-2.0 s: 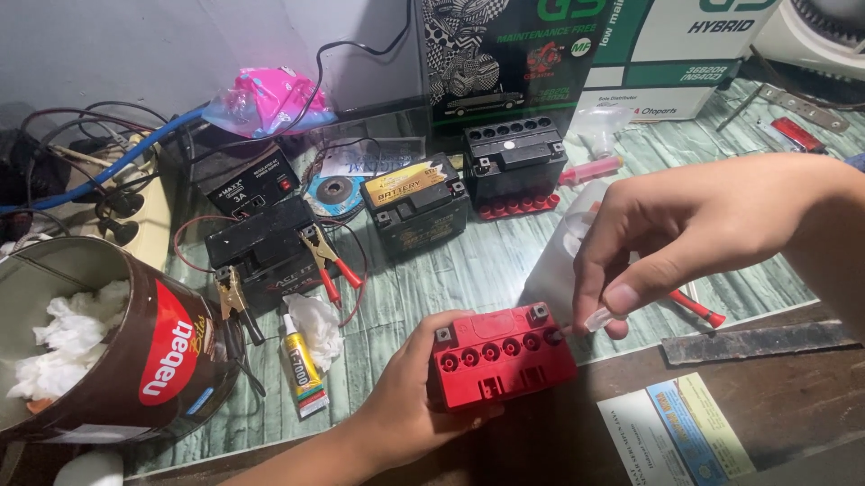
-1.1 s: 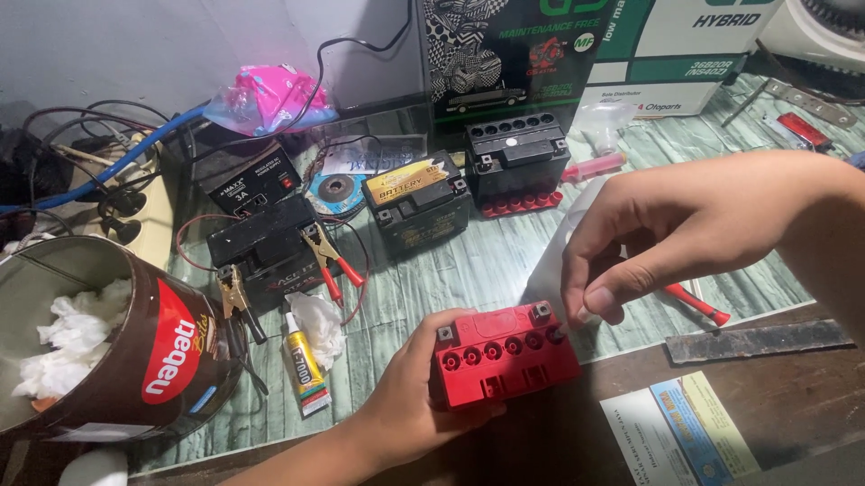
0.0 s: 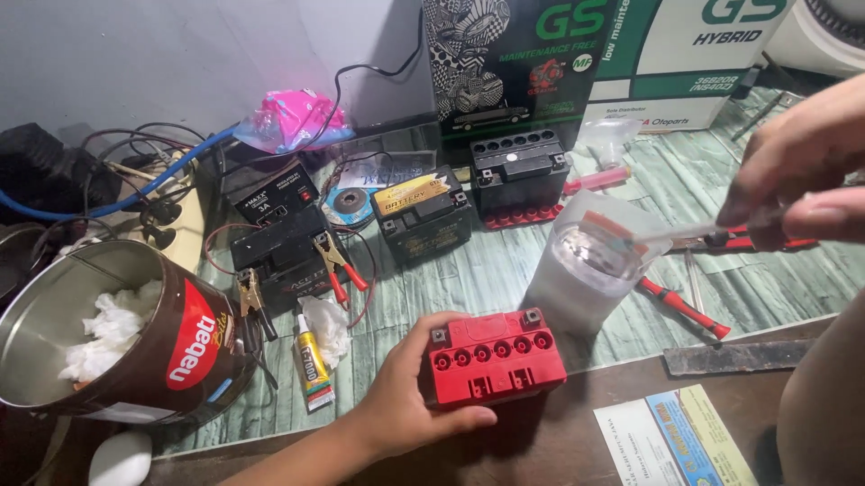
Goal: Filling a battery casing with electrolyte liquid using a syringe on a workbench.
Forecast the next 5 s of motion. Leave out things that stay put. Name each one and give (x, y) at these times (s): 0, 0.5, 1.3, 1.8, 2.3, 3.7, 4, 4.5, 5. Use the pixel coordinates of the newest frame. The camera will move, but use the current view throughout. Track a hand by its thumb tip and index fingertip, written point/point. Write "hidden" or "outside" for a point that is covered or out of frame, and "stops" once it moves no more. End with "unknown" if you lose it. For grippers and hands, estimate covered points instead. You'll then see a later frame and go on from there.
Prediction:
thin clear syringe: (703, 229) (624, 236) (615, 227) (616, 226) (630, 223) (634, 214) (634, 201) (643, 246) (661, 302)
left hand: (491, 421)/(467, 324) (555, 297)/(553, 249) (616, 240)/(605, 235) (614, 239)/(598, 236) (621, 240)/(605, 240) (626, 241)/(605, 234) (620, 238)/(609, 232) (607, 262)/(613, 236) (449, 348)/(470, 284)
right hand: (774, 210)/(726, 225) (648, 219)/(623, 220) (647, 194)/(605, 175) (633, 183)/(614, 145) (663, 172)/(661, 114) (673, 122)/(676, 74) (690, 111)/(626, 151) (711, 244)/(626, 245) (796, 376)/(630, 297)

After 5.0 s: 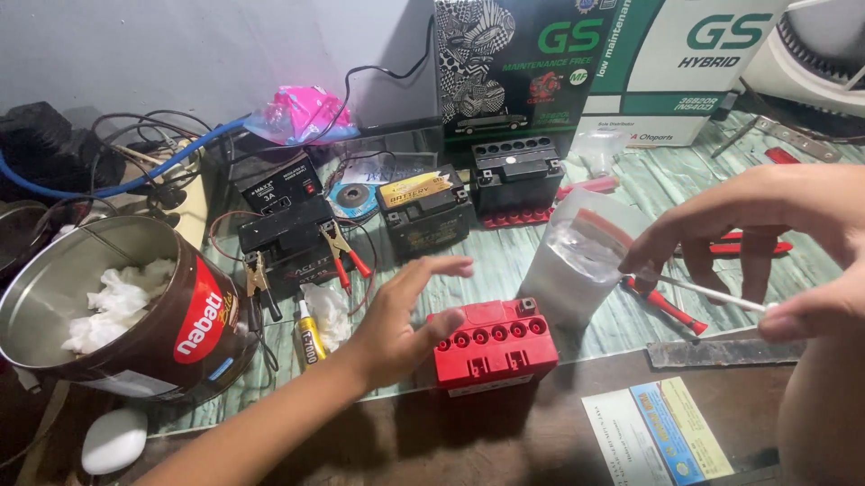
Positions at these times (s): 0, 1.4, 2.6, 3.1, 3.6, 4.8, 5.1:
thin clear syringe: (649, 275) (685, 329) (674, 319) (679, 322) (744, 292) (613, 264) (638, 279)
left hand: (456, 316)/(472, 266) (484, 396)/(468, 312) (484, 396)/(466, 311) (486, 396)/(467, 312) (483, 393)/(467, 310) stops
right hand: (762, 331)/(620, 275) (758, 472)/(661, 324) (749, 456)/(663, 317) (754, 466)/(663, 323) (852, 247)/(812, 243) (682, 205)/(617, 302) (626, 258)/(620, 308)

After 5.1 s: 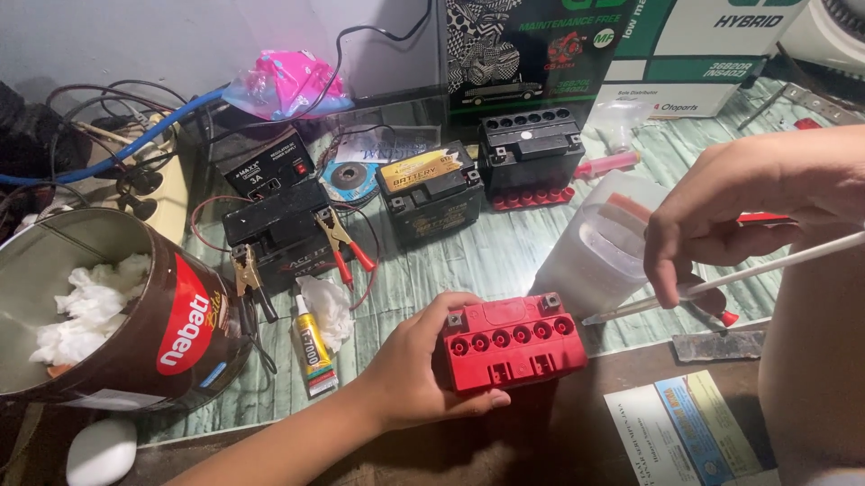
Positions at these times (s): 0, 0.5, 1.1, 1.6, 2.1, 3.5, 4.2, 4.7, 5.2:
thin clear syringe: (696, 289) (687, 289) (696, 285) (627, 291) (624, 294) (618, 297) (614, 309) (607, 303) (596, 309)
right hand: (684, 265)/(670, 320) (847, 242)/(672, 321) (685, 268)/(666, 316) (717, 259)/(598, 282) (711, 268)/(596, 284) (685, 251)/(604, 282) (666, 297)/(605, 328) (638, 291)/(601, 326) (628, 300)/(597, 326)

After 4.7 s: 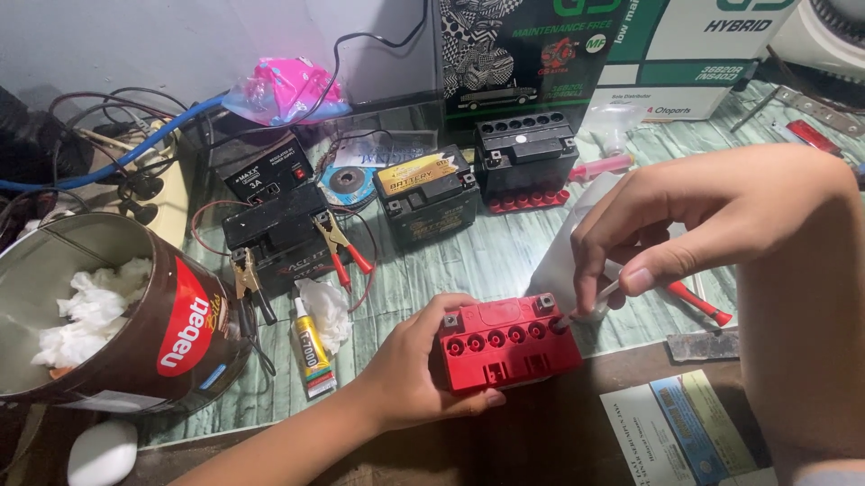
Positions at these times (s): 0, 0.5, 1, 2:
thin clear syringe: (595, 300) (585, 306) (575, 311) (623, 308)
right hand: (623, 287)/(590, 323) (615, 297)/(587, 323) (600, 295)/(590, 319) (657, 291)/(598, 308)

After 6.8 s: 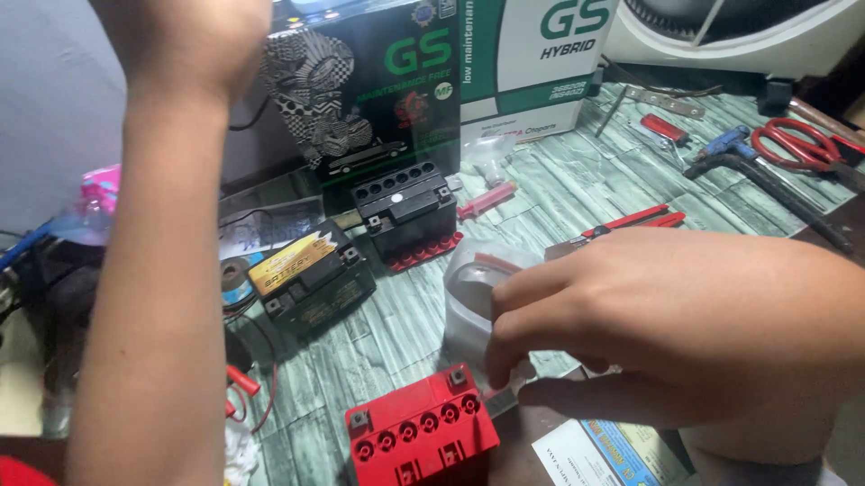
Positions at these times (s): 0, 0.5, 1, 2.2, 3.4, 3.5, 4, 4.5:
thin clear syringe: (519, 382) (607, 428) (602, 425) (633, 317) (485, 290) stops
left hand: (260, 5)/outside outside outside outside (495, 277)/(484, 267) (498, 278)/(481, 266) (496, 277)/(477, 268) (496, 276)/(481, 256)
right hand: (523, 406)/(511, 396) (635, 419)/(591, 418) (638, 405)/(599, 397) (639, 337)/(620, 331) (533, 259)/(510, 258) (524, 258)/(506, 259) (521, 232)/(513, 245) (512, 231)/(510, 233)

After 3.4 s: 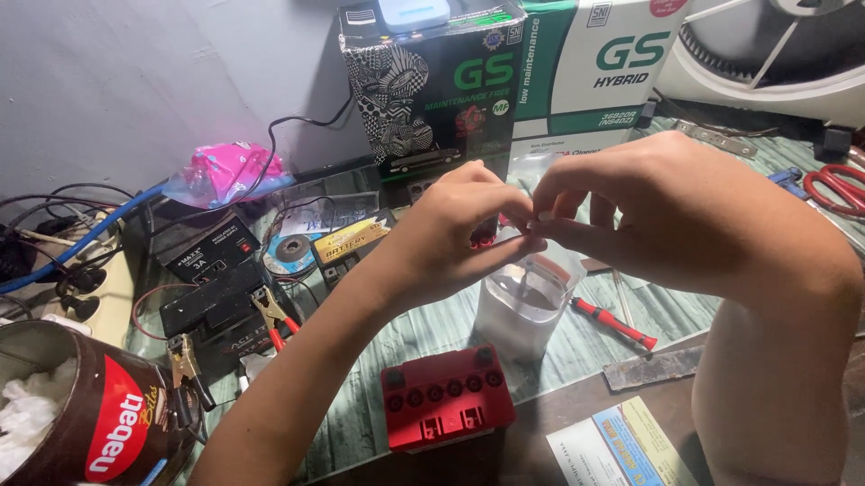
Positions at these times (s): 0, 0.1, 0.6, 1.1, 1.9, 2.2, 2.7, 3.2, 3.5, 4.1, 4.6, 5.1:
thin clear syringe: (528, 257) (528, 256) (528, 255) (527, 254) (531, 250) (532, 247) (539, 241) (544, 237) (549, 236) (569, 248) (531, 267) (543, 305)
left hand: (539, 247)/(531, 236) (541, 249)/(528, 235) (540, 248)/(524, 239) (539, 248)/(528, 231) (539, 248)/(526, 234) (539, 249)/(526, 235) (543, 252)/(527, 241) (546, 258)/(526, 244) (536, 261)/(534, 249) (546, 273)/(546, 262) (530, 294)/(539, 256) (545, 313)/(532, 300)
right hand: (574, 236)/(555, 231) (566, 233)/(551, 232) (566, 213)/(558, 225) (559, 208)/(557, 210) (554, 191)/(555, 198) (555, 188)/(556, 191) (570, 175)/(570, 178) (581, 156)/(581, 166) (595, 154)/(597, 171) (610, 173)/(624, 189) (572, 210)/(581, 201) (615, 331)/(515, 266)

